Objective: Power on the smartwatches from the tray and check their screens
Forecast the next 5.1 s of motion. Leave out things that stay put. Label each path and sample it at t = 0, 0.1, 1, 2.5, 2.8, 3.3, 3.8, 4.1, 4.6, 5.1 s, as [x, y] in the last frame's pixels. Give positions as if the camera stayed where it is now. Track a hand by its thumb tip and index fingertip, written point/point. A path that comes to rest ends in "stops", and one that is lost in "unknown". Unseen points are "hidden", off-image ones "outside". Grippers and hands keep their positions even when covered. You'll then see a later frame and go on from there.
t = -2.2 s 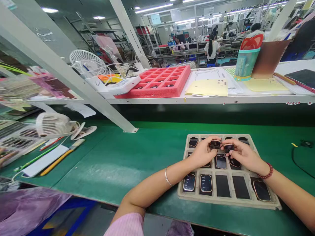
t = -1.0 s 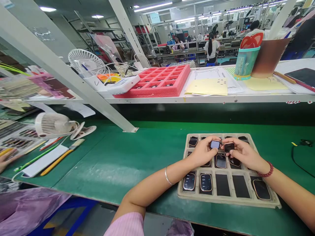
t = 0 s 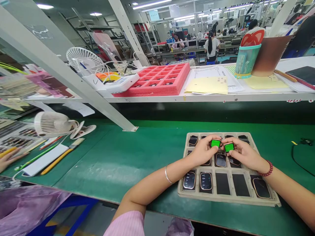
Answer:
rose-gold smartwatch: [216, 143] [216, 143] [215, 142] [219, 142] [219, 145] [220, 145] [219, 146] [220, 145] [216, 143] [219, 157]
rose-gold smartwatch: [229, 147] [229, 147] [229, 144] [227, 144] [226, 146] [226, 147] [226, 147] [227, 145] [230, 144] [248, 181]
left hand: [217, 148]/[221, 140] [216, 149]/[220, 138] [213, 150]/[221, 136] [221, 147]/[223, 135] [223, 153]/[223, 138] [224, 154]/[223, 140] [224, 154]/[223, 140] [222, 149]/[223, 139] [219, 147]/[221, 137] [223, 157]/[224, 155]
right hand: [228, 153]/[221, 143] [229, 152]/[221, 142] [229, 150]/[223, 141] [228, 148]/[224, 139] [227, 150]/[223, 141] [227, 152]/[222, 143] [227, 153]/[222, 144] [228, 148]/[222, 140] [230, 147]/[224, 140] [248, 182]/[240, 176]

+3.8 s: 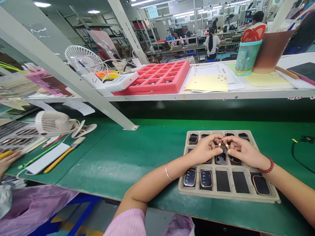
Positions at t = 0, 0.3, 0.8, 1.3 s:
rose-gold smartwatch: [220, 144] [220, 143] [216, 141] [219, 154]
rose-gold smartwatch: [226, 145] [227, 143] [230, 142] [248, 178]
left hand: [224, 152]/[223, 138] [222, 147]/[223, 137] [219, 145]/[221, 135] [223, 155]/[224, 152]
right hand: [227, 151]/[222, 142] [228, 146]/[222, 138] [230, 145]/[224, 138] [247, 180]/[240, 173]

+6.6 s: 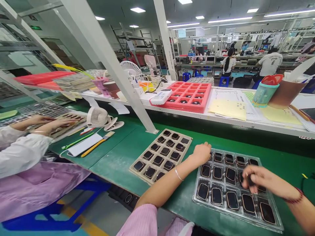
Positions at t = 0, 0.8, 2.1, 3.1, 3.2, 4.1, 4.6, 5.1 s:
rose-gold smartwatch: [209, 156] [219, 148] [221, 154] stops
rose-gold smartwatch: [250, 180] [230, 149] [236, 157] stops
left hand: [210, 155]/[209, 150] [221, 147]/[223, 144] [223, 152]/[226, 151] [224, 155]/[226, 152] [224, 155]/[225, 152] [222, 159]/[225, 153] [222, 158]/[225, 153] [224, 156]/[225, 150]
right hand: [250, 181]/[246, 183] [229, 148]/[226, 145] [235, 153]/[230, 154] [232, 156]/[229, 155] [232, 157]/[229, 155] [232, 159]/[228, 153] stops

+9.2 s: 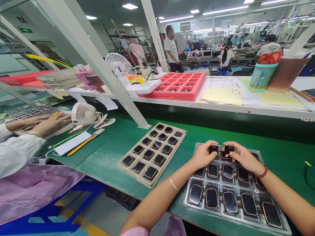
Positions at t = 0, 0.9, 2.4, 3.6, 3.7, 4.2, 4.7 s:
rose-gold smartwatch: [229, 149] [228, 151] [228, 152] [229, 152] [229, 152] [227, 152] [225, 155]
left hand: [214, 153]/[218, 146] [214, 153]/[218, 144] [213, 154]/[218, 145] [214, 153]/[219, 145] [215, 152]/[219, 145] [220, 157]/[221, 142] [221, 160]/[221, 143]
right hand: [228, 152]/[223, 145] [227, 157]/[221, 148] [227, 157]/[220, 148] [228, 155]/[222, 148] [228, 154]/[222, 148] [227, 157]/[222, 146] [226, 160]/[221, 150]

